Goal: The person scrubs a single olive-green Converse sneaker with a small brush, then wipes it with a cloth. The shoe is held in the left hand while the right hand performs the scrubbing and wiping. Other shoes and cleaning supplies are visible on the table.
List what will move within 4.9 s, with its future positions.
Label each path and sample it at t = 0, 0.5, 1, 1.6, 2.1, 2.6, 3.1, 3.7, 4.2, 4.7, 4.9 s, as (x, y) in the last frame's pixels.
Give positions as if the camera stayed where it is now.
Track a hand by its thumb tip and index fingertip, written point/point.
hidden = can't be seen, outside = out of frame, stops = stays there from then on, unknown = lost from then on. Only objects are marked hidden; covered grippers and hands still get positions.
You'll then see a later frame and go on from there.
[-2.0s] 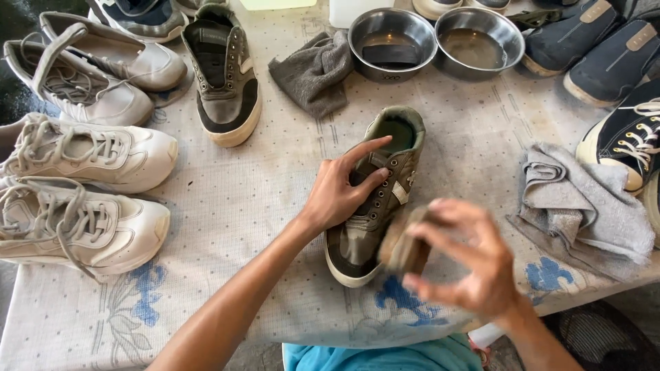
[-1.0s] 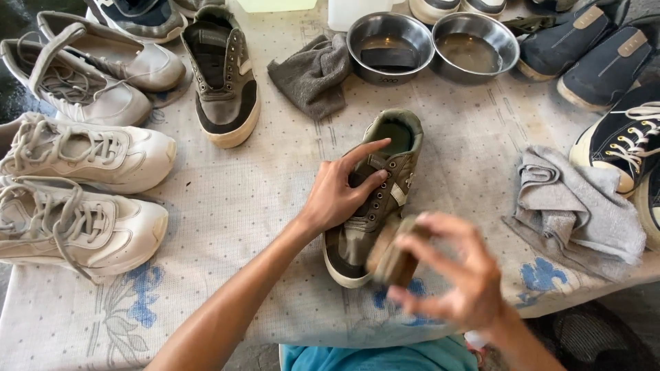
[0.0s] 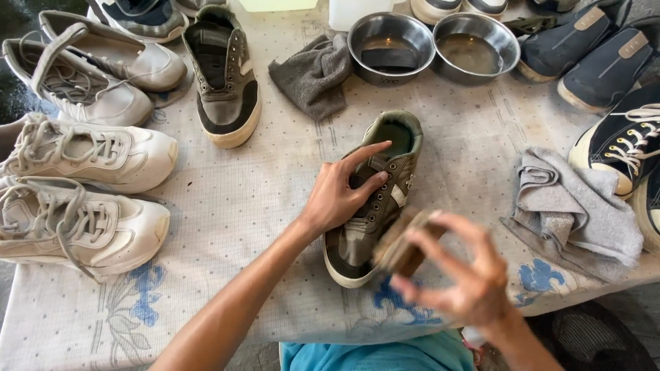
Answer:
small wooden scrub brush: (406, 245) (388, 265) (411, 246) (391, 261) (393, 266) (383, 276) (370, 291) (375, 287) (382, 266) (380, 289) (426, 227)
right hand: (395, 274)/(417, 231) (386, 312)/(399, 256) (407, 282)/(421, 233) (385, 303)/(399, 248) (380, 309)/(391, 253) (377, 321)/(383, 258) (361, 341)/(370, 277) (370, 344)/(371, 271) (374, 318)/(375, 249) (376, 342)/(381, 272) (409, 257)/(430, 213)

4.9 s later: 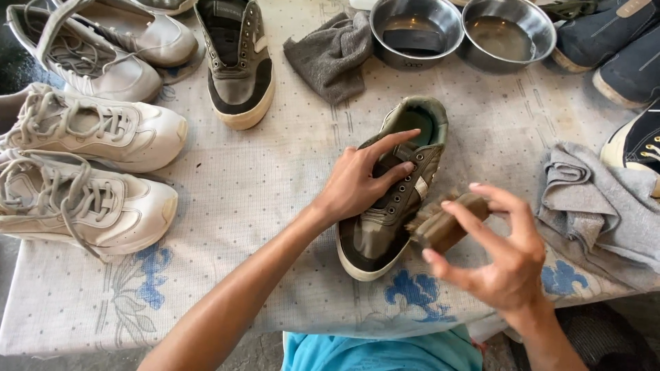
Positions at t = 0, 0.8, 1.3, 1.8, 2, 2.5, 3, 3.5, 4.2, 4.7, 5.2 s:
small wooden scrub brush: (448, 222) (391, 290) (385, 289) (387, 280) (433, 237) (444, 223) (431, 236) (436, 232) (446, 222) (441, 219) (423, 243)
right hand: (427, 253)/(452, 207) (376, 339)/(389, 274) (368, 333)/(380, 271) (367, 326)/(381, 261) (414, 266)/(434, 219) (422, 249)/(443, 203) (412, 266)/(433, 215) (417, 260)/(438, 211) (412, 254)/(442, 203) (410, 248)/(434, 196) (399, 274)/(413, 221)

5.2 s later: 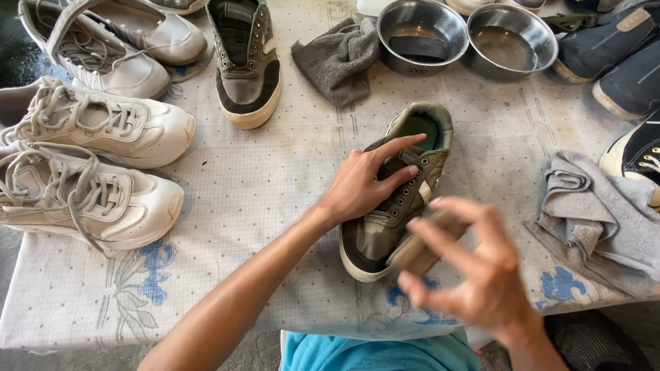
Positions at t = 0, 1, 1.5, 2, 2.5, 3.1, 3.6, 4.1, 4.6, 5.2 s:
olive-green Converse sneaker: (397, 193) (397, 193) (394, 194) (394, 193) (393, 194) (394, 194) (384, 189) (381, 178) stops
small wooden scrub brush: (425, 245) (427, 236) (419, 249) (416, 244) (414, 249) (392, 299) (516, 173) (502, 147) (462, 189) (495, 128)
left hand: (417, 170)/(425, 137) (417, 169)/(426, 136) (414, 169)/(424, 139) (415, 169)/(423, 137) (414, 167)/(419, 133) (415, 168)/(421, 134) (395, 158)/(405, 126) (378, 139)/(388, 109) (377, 135)/(382, 103) (380, 140)/(389, 110)
right hand: (400, 276)/(416, 224) (402, 266)/(421, 212) (397, 288)/(407, 222) (400, 291)/(405, 221) (401, 290)/(407, 225) (385, 350)/(379, 276) (573, 176)/(522, 156) (540, 146)/(505, 130) (440, 226)/(498, 151) (588, 220)/(634, 197)

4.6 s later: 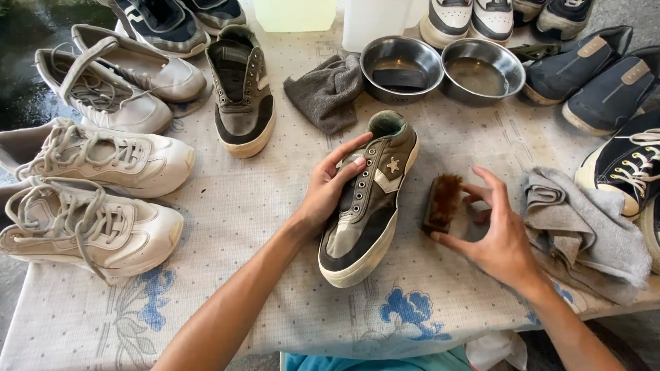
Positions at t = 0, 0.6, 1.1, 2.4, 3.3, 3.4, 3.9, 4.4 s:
small wooden scrub brush: (443, 205) (467, 148) stops
light gray cloth: (581, 229) (568, 228) (462, 227) (471, 203) (524, 221) (504, 223) (436, 236) (428, 234)
left hand: (363, 159)/(367, 130) (366, 164)/(374, 136) (363, 159)/(362, 130) (359, 162)/(360, 132) (351, 160)/(348, 131) (353, 159)/(353, 132) (359, 174)/(360, 149) (356, 173)/(347, 138)
right hand: (428, 242)/(476, 170) (569, 230)/(609, 207) (485, 227)/(473, 205) (434, 199)/(447, 176) (489, 199)/(505, 147) (480, 221)/(500, 185) (397, 203)/(390, 184) (391, 229)/(396, 190)

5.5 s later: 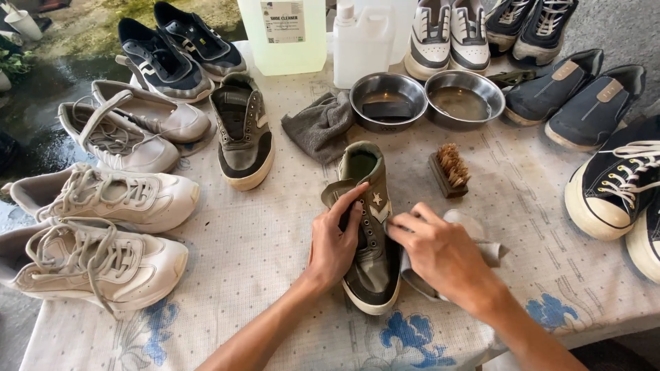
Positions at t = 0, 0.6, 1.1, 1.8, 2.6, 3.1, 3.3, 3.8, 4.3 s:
light gray cloth: (449, 256) (436, 266) (434, 259) (457, 266) (441, 280) (435, 286) (444, 290) (427, 281) (430, 284)
left hand: (358, 204)/(368, 182) (365, 209)/(371, 187) (366, 211)/(371, 188) (380, 217)/(375, 184) (382, 219)/(379, 184) (383, 217)/(378, 182) (380, 218)/(378, 185) (366, 214)/(368, 188) (365, 213)/(367, 187)
right hand: (406, 237)/(391, 240) (415, 241)/(395, 229) (420, 235)/(391, 227) (417, 269)/(390, 256) (407, 286)/(383, 259) (412, 281)/(388, 257) (420, 296)/(382, 280) (413, 260)/(410, 232) (416, 261)/(413, 236)

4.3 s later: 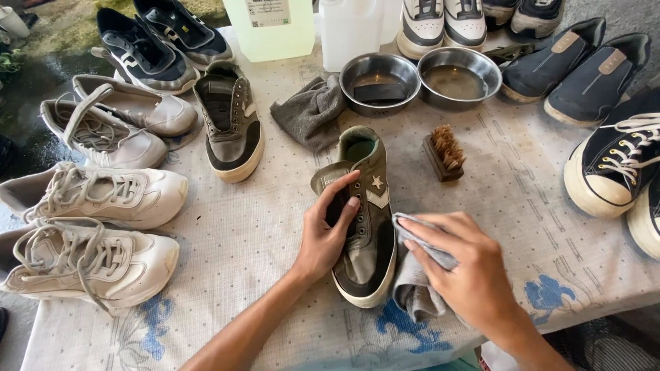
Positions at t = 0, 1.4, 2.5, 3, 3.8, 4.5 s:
light gray cloth: (423, 270) (439, 281) (425, 278) (419, 309) (421, 266) (443, 269)
right hand: (408, 248)/(405, 223) (431, 271)/(400, 248) (411, 272)/(396, 247) (400, 310)/(382, 285) (404, 241)/(388, 222) (412, 256)/(384, 251)

